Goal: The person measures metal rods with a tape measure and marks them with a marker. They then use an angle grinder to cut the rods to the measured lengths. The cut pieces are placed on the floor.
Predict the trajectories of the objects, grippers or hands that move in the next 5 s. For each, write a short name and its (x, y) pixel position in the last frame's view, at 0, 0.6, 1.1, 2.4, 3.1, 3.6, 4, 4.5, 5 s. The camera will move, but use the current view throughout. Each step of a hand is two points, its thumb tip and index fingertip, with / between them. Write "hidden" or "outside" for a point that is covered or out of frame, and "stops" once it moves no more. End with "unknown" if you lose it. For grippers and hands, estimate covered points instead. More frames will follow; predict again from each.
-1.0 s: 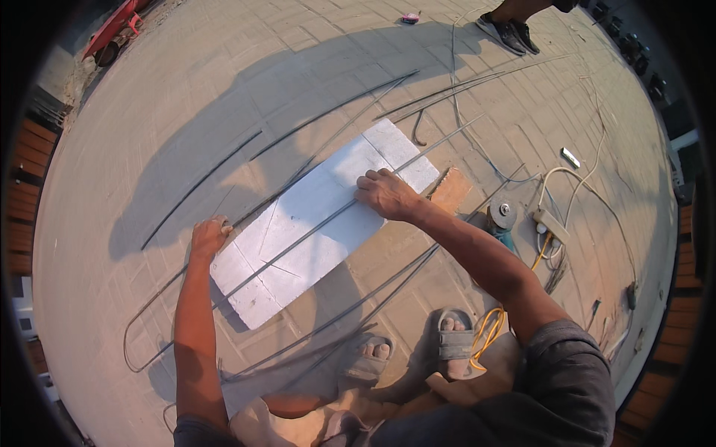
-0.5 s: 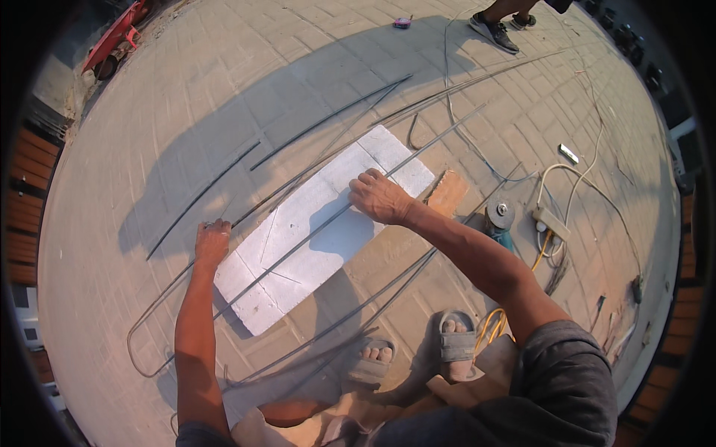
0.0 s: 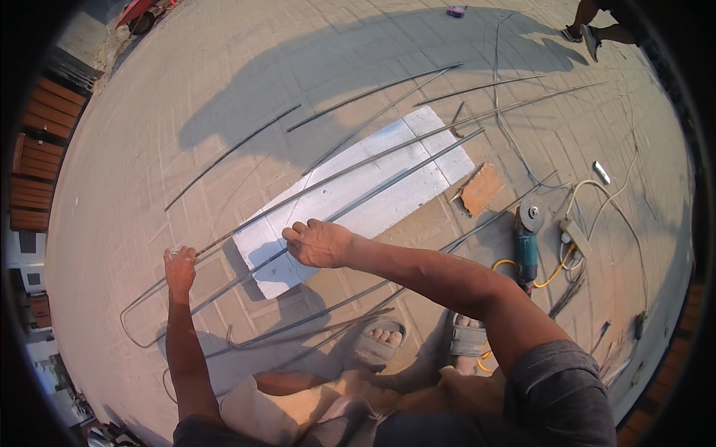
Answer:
long U-shaped bent metal rod: (272, 208) (272, 226) (275, 273) (238, 219) stops
short straight metal rod: (369, 123) (369, 123) (369, 123) (369, 123) (395, 101) (367, 99) (355, 104) (258, 165) (264, 153)
short straight metal rod: (371, 92) (371, 92) (371, 92) (371, 92) (371, 92) (366, 97) (355, 105) (257, 161) (262, 153)
short straight metal rod: (227, 153) (227, 153) (227, 153) (227, 153) (227, 153) (227, 153) (227, 153) (233, 146) (262, 147)
left hand: (194, 258)/(192, 256) (187, 279)/(186, 275) (260, 264)/(248, 265) (270, 294)/(267, 293) (352, 140)/(345, 134) (341, 110)/(341, 110) (322, 118)/(321, 120) (245, 185)/(230, 150) (249, 168)/(243, 158)
right hand: (299, 251)/(307, 247) (307, 256)/(311, 254) (467, 243)/(463, 236) (361, 259)/(358, 251) (361, 227)/(358, 210) (366, 226)/(361, 208) (370, 227)/(362, 206) (368, 229)/(361, 212) (358, 227)/(357, 216)

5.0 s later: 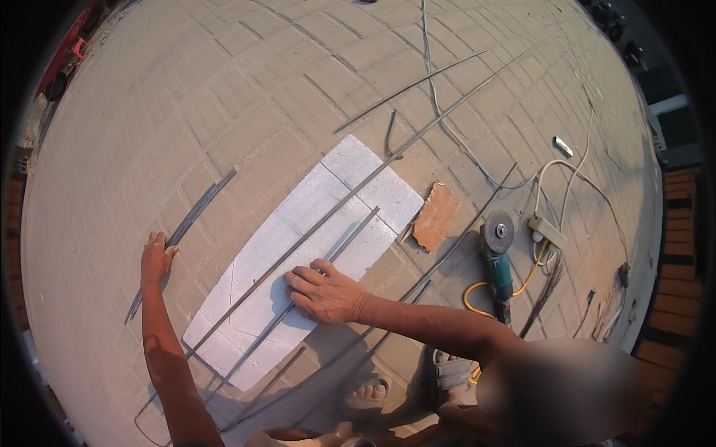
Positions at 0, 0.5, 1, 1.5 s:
short straight metal rod: (181, 232) (178, 238) (243, 168) (225, 223)
short straight metal rod: (179, 230) (176, 236) (240, 164) (216, 199)
short straight metal rod: (174, 232) (173, 237) (237, 163) (214, 198)
left hand: (173, 250)/(163, 240) (173, 253)/(168, 242) (245, 169)/(235, 165) (330, 129)/(322, 123)

